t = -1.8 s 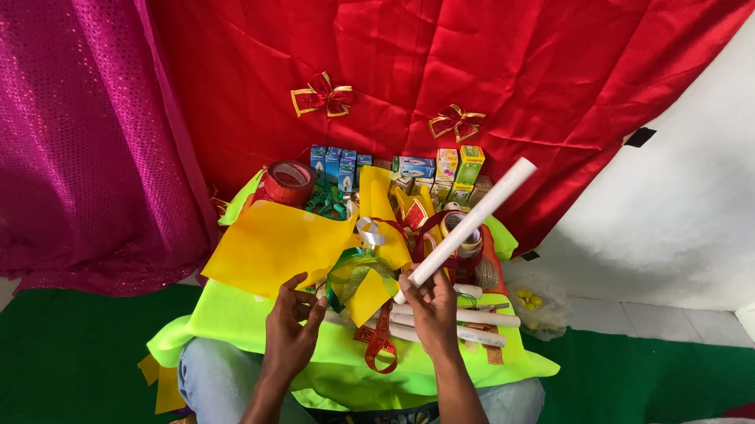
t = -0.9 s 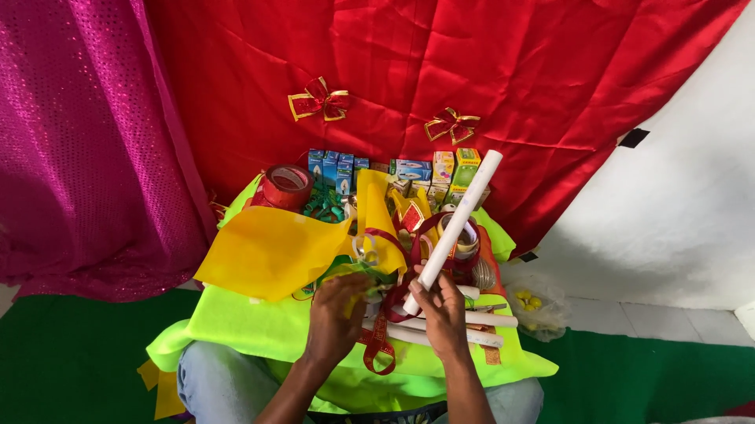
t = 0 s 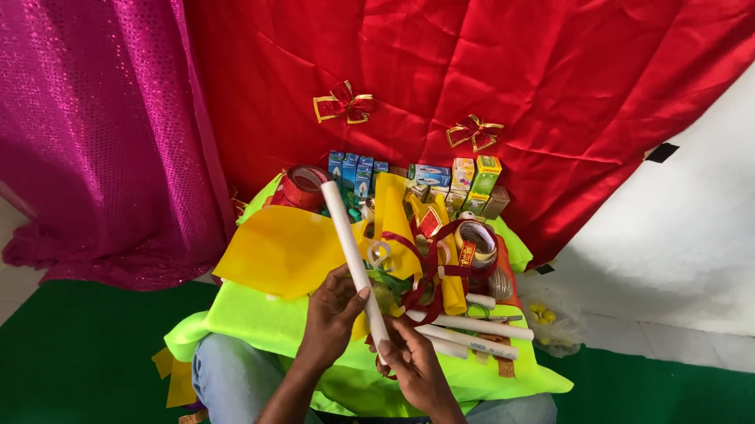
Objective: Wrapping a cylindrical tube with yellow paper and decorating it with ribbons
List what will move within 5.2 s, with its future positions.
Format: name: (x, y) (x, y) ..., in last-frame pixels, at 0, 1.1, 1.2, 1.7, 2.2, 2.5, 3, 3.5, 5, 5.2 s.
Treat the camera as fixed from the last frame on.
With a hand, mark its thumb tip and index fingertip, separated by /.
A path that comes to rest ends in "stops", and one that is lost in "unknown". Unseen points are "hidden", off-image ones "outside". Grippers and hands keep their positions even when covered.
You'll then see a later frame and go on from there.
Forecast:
white tube: (356, 271) (353, 280) (355, 279) (352, 276) (367, 245) (384, 245) (392, 252) (373, 245) (345, 248) (346, 248)
white tube: (470, 325) (454, 322) (455, 320) (492, 323) (473, 278) (428, 254) (407, 250) (487, 284) (473, 316) (470, 313)
left hand: (367, 292)/(361, 270) (359, 294)/(355, 275) (360, 292)/(357, 275) (354, 281)/(354, 274) (372, 257)/(370, 242) (388, 259)/(388, 240) (396, 268)/(398, 248) (377, 266)/(379, 248) (349, 261)/(346, 247) (350, 263)/(346, 248)
right hand: (381, 340)/(370, 321) (482, 329)/(488, 322) (482, 329)/(488, 321) (514, 330)/(507, 318) (493, 308)/(482, 299) (432, 281)/(439, 263) (412, 280)/(414, 261) (473, 308)/(511, 278) (455, 331)/(466, 311) (442, 324)/(457, 318)

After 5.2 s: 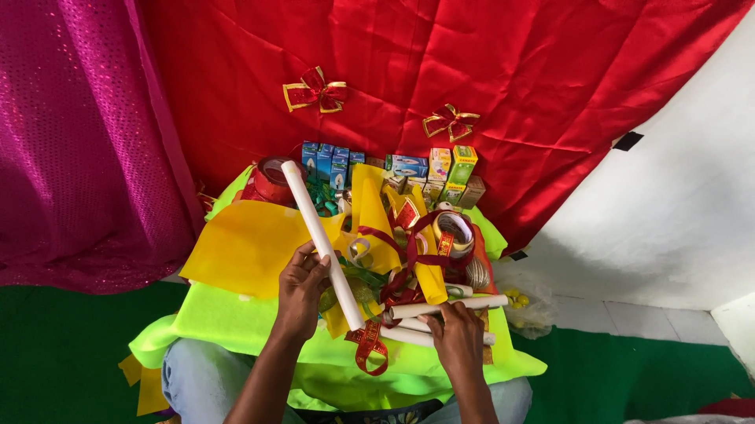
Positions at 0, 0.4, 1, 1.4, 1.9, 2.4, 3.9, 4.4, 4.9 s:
white tube: (323, 245) (326, 248) (365, 255) (389, 255) (391, 265) (399, 264) (441, 265) (413, 268) (313, 310)
large yellow paper sheet: (254, 247) (254, 247) (254, 247) (266, 248) (271, 252) (229, 228) (324, 306) (332, 292) (341, 285)
left hand: (327, 260)/(323, 245) (330, 262)/(325, 244) (376, 280)/(368, 255) (227, 257)/(191, 245) (210, 262)/(198, 256) (180, 235)/(184, 226) (276, 318)/(283, 321) (314, 316)/(319, 306) (326, 319)/(331, 329)
right hand: (422, 318)/(437, 311) (437, 317)/(441, 303) (391, 328)/(385, 303) (410, 319)/(400, 304) (414, 326)/(398, 310) (408, 330)/(398, 312) (396, 335)/(413, 329) (406, 338)/(403, 336) (334, 361)/(347, 335)

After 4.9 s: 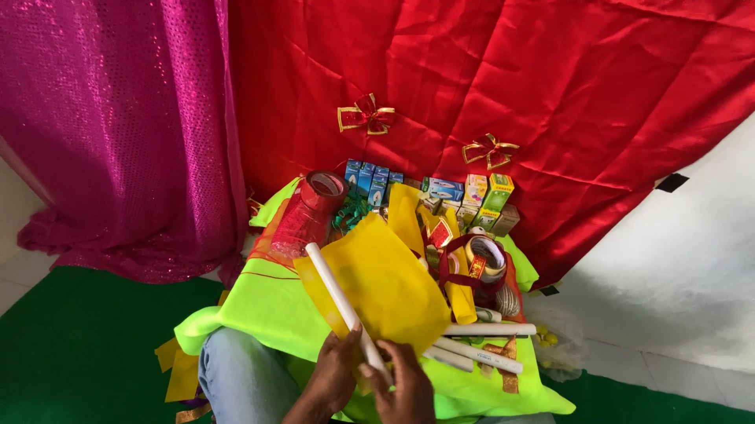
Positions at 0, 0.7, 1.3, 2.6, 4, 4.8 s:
white tube: (348, 314) (343, 310) (337, 317) (351, 304) (385, 266) (379, 263)
large yellow paper sheet: (377, 292) (367, 299) (354, 297) (366, 288) (398, 274) (394, 263)
left hand: (358, 325)/(362, 335) (360, 320)/(366, 316) (313, 280)/(299, 259) (335, 261)/(313, 240) (388, 260)/(360, 217) (377, 257)/(369, 242)
right hand: (364, 365)/(377, 343) (390, 368)/(387, 351) (387, 383)/(392, 357) (394, 373)/(397, 354) (438, 343)/(437, 320) (445, 327)/(438, 319)

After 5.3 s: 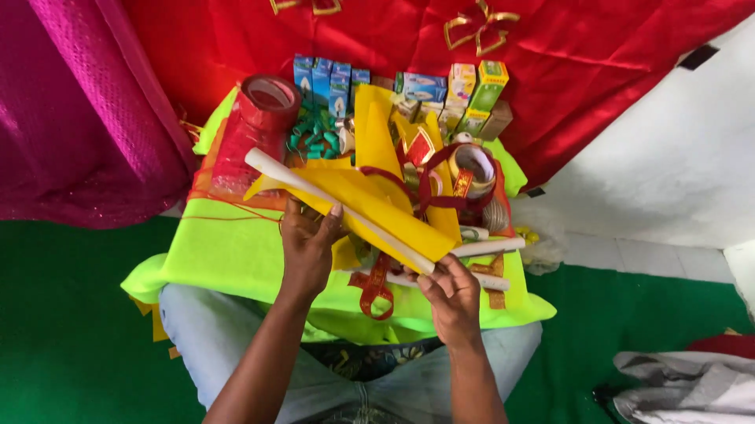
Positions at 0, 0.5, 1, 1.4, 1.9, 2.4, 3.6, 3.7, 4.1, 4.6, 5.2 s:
white tube: (341, 212) (346, 220) (344, 220) (354, 224) (359, 225) (358, 207) (345, 209) (344, 207) (343, 221) (336, 220) hidden
large yellow paper sheet: (356, 212) (361, 213) (357, 208) (359, 206) (363, 207) (360, 202) (362, 200) (363, 198) (359, 209) (354, 211) (365, 203)
left hand: (338, 202)/(321, 179) (343, 216)/(329, 190) (315, 212)/(299, 240) (306, 207)/(316, 239) (279, 201)/(273, 186) (278, 191)/(268, 186) (336, 207)/(352, 189) (331, 209)/(357, 189) (338, 193)/(347, 194) (321, 182)/(331, 175) (342, 192)/(345, 160)
right hand: (417, 276)/(420, 251) (423, 273)/(428, 252) (426, 266)/(428, 251) (441, 264)/(440, 248) (451, 261)/(451, 247) (451, 250)/(449, 239) (419, 275)/(424, 248) (416, 275)/(421, 246) (407, 281)/(409, 254) (400, 290)/(406, 255) (414, 277)/(417, 249)

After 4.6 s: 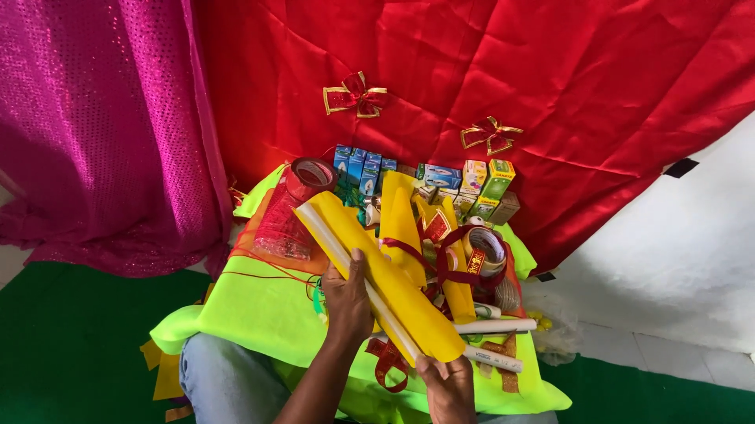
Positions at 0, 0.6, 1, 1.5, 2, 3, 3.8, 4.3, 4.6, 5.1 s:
white tube: (363, 284) hidden hidden hidden hidden hidden (386, 292) hidden hidden hidden
large yellow paper sheet: (380, 277) (390, 271) (399, 270) (398, 261) (383, 269) (386, 276) (392, 280) (380, 285) (372, 285) (387, 281)
left hand: (356, 250)/(363, 244) (375, 259)/(377, 233) (375, 247)/(370, 229) (370, 247)/(353, 226) (365, 269)/(359, 254) (349, 273)/(351, 262) (389, 282)/(370, 307) (353, 266)/(361, 262) (335, 262)/(340, 260) (362, 267)/(358, 255)
right hand: (417, 357)/(422, 323) (429, 345)/(433, 318) (433, 335)/(438, 312) (429, 342)/(439, 314) (445, 328)/(454, 298) (456, 326)/(462, 306) (451, 330)/(456, 313) (444, 329)/(437, 329) (430, 341)/(430, 325) (434, 343)/(431, 330)

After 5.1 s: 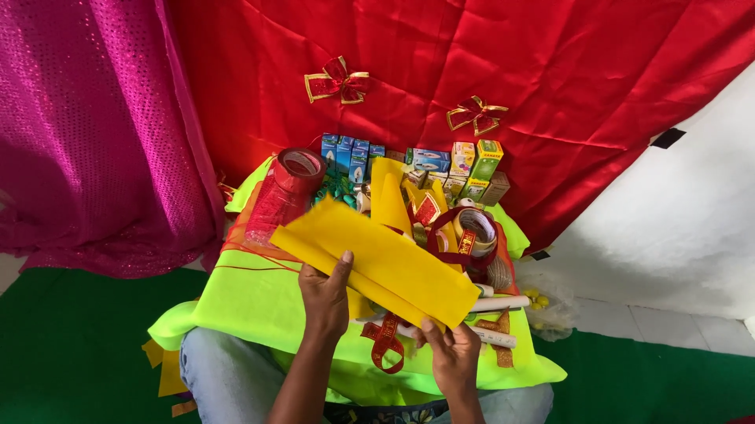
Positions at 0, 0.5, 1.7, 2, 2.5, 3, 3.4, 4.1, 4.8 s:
large yellow paper sheet: (375, 265) (371, 261) (358, 293) (366, 299) (367, 295) (359, 293) (359, 298) (361, 300) (355, 292)
left hand: (348, 252)/(345, 241) (344, 263)/(329, 287) (344, 278)/(330, 256) (350, 291)/(339, 267) (360, 291)/(359, 279) (363, 287)/(356, 304) (366, 292)/(361, 284) (378, 305)/(379, 288) (374, 303)/(379, 290)
right hand: (425, 323)/(422, 311) (425, 335)/(425, 312) (426, 338)/(428, 314) (434, 337)/(434, 317) (440, 329)/(435, 314) (430, 338)/(430, 316) (433, 338)/(430, 322) (440, 334)/(433, 330) (426, 335)/(429, 313)

